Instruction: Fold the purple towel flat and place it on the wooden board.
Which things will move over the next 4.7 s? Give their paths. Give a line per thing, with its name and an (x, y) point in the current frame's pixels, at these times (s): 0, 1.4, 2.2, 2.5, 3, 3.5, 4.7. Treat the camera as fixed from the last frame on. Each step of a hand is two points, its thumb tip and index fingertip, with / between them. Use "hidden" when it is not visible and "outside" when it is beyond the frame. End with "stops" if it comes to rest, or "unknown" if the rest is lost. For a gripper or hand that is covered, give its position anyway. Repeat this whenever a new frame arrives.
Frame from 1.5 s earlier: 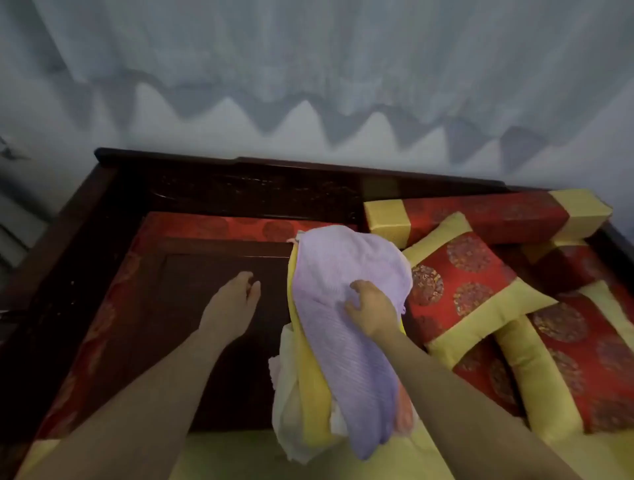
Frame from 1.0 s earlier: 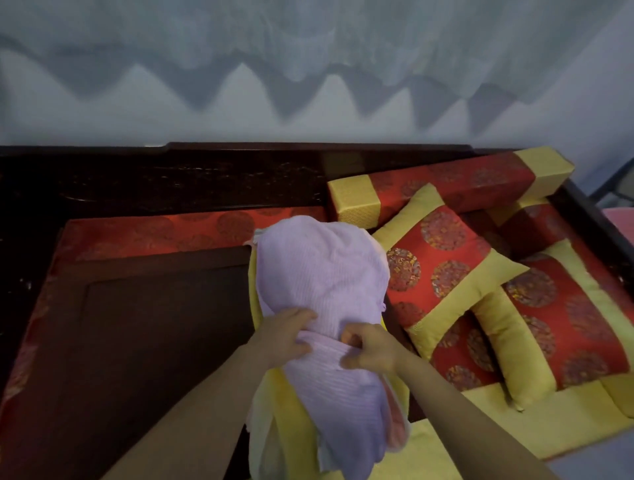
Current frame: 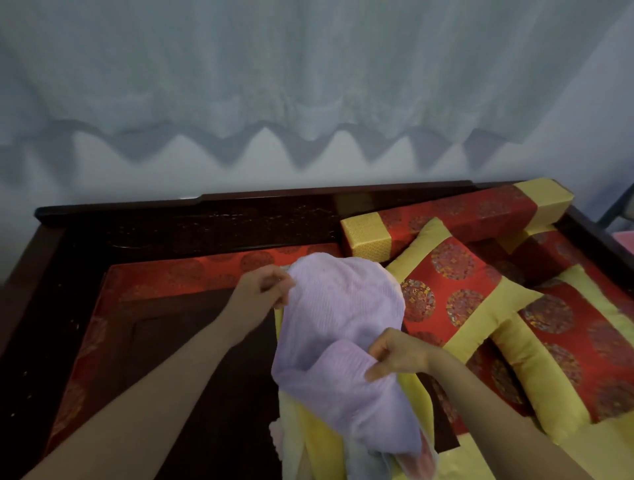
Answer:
purple ribbed towel: (342, 351) (328, 393) (321, 303) (321, 303) (326, 278) (342, 262) (382, 257)
left hand: (295, 285)/(297, 286) (237, 417)/(233, 412) (275, 245)/(272, 245) (287, 252)/(283, 256) (283, 235)/(284, 236) (269, 250)/(271, 247) (333, 313)/(330, 312)
right hand: (363, 378)/(379, 376) (408, 398)/(413, 402) (352, 256)/(355, 263) (349, 261)/(351, 261) (369, 231)/(367, 227) (372, 186)/(368, 177) (426, 113)/(415, 108)

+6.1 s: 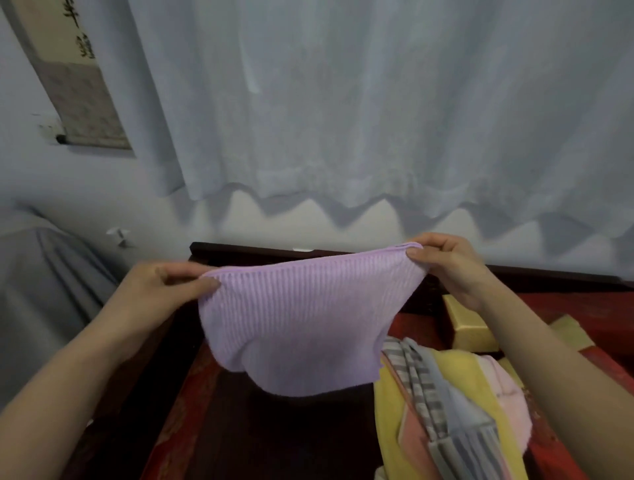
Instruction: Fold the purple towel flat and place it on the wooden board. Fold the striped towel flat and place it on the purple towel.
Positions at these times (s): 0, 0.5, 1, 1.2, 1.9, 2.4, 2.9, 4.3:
purple ribbed towel: (307, 319) (306, 281) (296, 451) (296, 445) (279, 450) (281, 391) stops
gray striped towel: (446, 416) (446, 416) (446, 416) (446, 416) (446, 416) (446, 416) (417, 377) (472, 464)
left hand: (218, 284)/(228, 279) (201, 295)/(205, 293) (227, 460)/(228, 461) (235, 412)/(236, 415) (215, 450)/(213, 456) (251, 454)/(232, 400) (323, 411)/(310, 371) outside
right hand: (405, 256)/(403, 250) (418, 270)/(430, 265) (385, 436)/(382, 438) (369, 395)/(367, 400) (336, 387)/(340, 393) (314, 437)/(319, 389) (403, 399)/(407, 381) outside

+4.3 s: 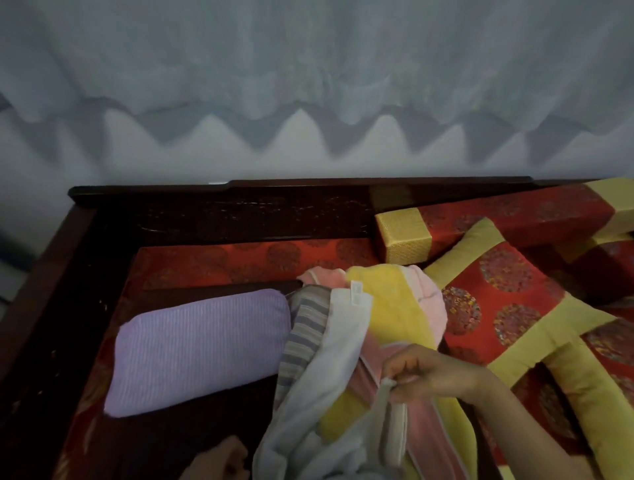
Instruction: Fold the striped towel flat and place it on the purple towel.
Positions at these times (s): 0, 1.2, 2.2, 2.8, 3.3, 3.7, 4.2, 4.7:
gray striped towel: (322, 396) (231, 397) (206, 396) (207, 407) (196, 406) (198, 405) (191, 412) (197, 404)
left hand: (268, 450)/(260, 442) (87, 458)/(86, 419) (186, 411)/(190, 425) (82, 413)/(74, 418) (50, 429)/(49, 433) (75, 429)/(75, 436) (68, 453)/(69, 457) (67, 454)/(68, 459)
right hand: (382, 395)/(383, 394) (272, 316)/(276, 311) (222, 318)/(227, 312) (205, 309)/(211, 307) (218, 317)/(210, 308) (222, 321)/(205, 307) (219, 305)/(206, 306) (223, 309)/(217, 292)

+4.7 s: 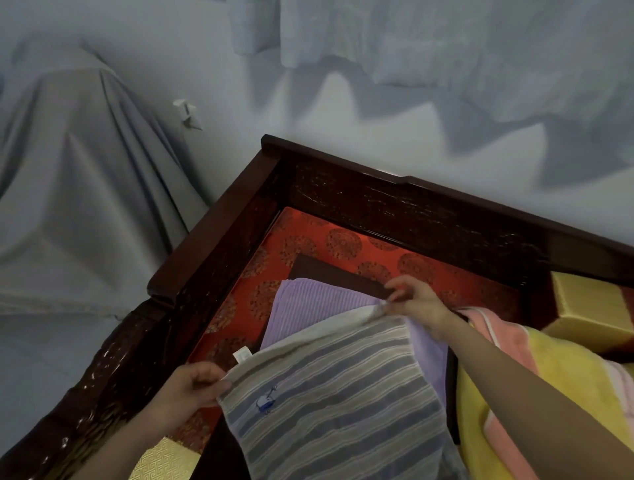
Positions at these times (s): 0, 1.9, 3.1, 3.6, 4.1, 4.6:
gray striped towel: (339, 401) (442, 461) (416, 363) (401, 354) (410, 354) (379, 346)
left hand: (228, 386)/(227, 391) (314, 461)/(312, 451) (324, 311)/(315, 302) (329, 290)/(315, 281) (336, 337)/(334, 309) (293, 300)/(292, 303)
right hand: (386, 314)/(386, 294) outside (477, 353)/(472, 343) (452, 336)/(459, 323) (445, 348)/(463, 344) (435, 357)/(442, 350)

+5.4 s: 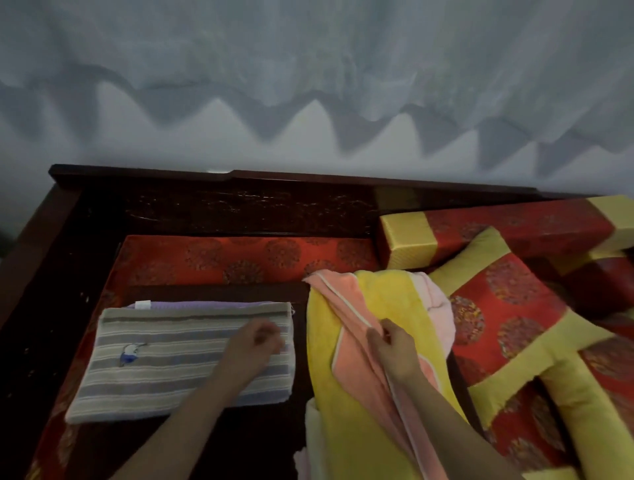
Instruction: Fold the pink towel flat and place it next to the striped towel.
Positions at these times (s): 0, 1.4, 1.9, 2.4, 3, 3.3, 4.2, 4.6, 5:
salmon pink towel with white trim: (371, 371) (384, 221) (520, 315) (329, 435) (313, 411) (315, 411) (313, 432) (315, 426) (339, 378)
left hand: (282, 339)/(281, 335) (238, 81)/(242, 64) (118, 151)/(175, 111) outside/(200, 478) (236, 353)/(229, 346) (255, 344)/(254, 345) (217, 396)/(214, 402) (227, 399)/(226, 395) (238, 380)/(226, 376)
right hand: (371, 331)/(370, 337) (587, 107)/(596, 116) outside (444, 445)/(453, 454) (360, 325)/(368, 312) (365, 325)/(365, 325) (358, 383)/(370, 386) (351, 368)/(354, 352) (408, 336)/(422, 328)

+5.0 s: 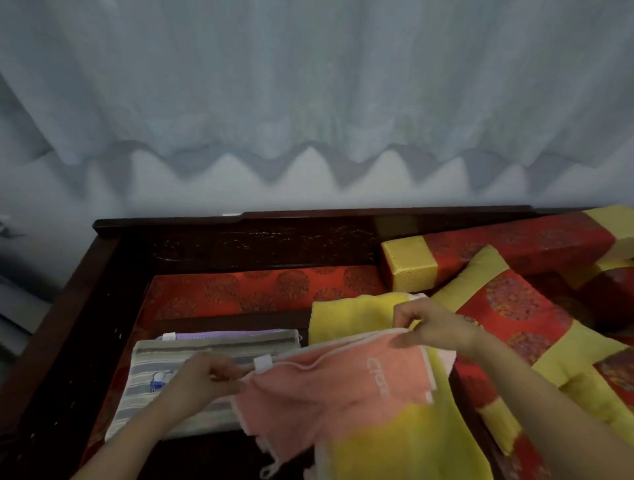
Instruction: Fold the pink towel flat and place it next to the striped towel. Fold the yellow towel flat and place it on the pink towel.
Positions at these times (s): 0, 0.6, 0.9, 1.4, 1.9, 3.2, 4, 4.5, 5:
salmon pink towel with white trim: (332, 388) (387, 245) (428, 338) (377, 424) (370, 418) (206, 383) (197, 381) stops
yellow towel: (406, 435) (406, 435) (406, 435) (406, 435) (406, 435) (406, 435) (406, 435) (451, 418) (479, 460)
left hand: (247, 394)/(237, 391) (227, 171)/(248, 164) (282, 319)/(280, 321) (298, 382)/(307, 385) (331, 371)/(321, 347) (143, 350)/(144, 349) (321, 396)/(318, 390) (343, 401)/(328, 400) (332, 479)/outside
right hand: (392, 349)/(403, 340) (526, 162)/(530, 170) (531, 315)/(564, 331) (453, 392)/(460, 403) (427, 385)/(435, 371) (268, 329)/(274, 328) (432, 373)/(428, 365) (442, 390)/(452, 392) (480, 455)/(501, 461)

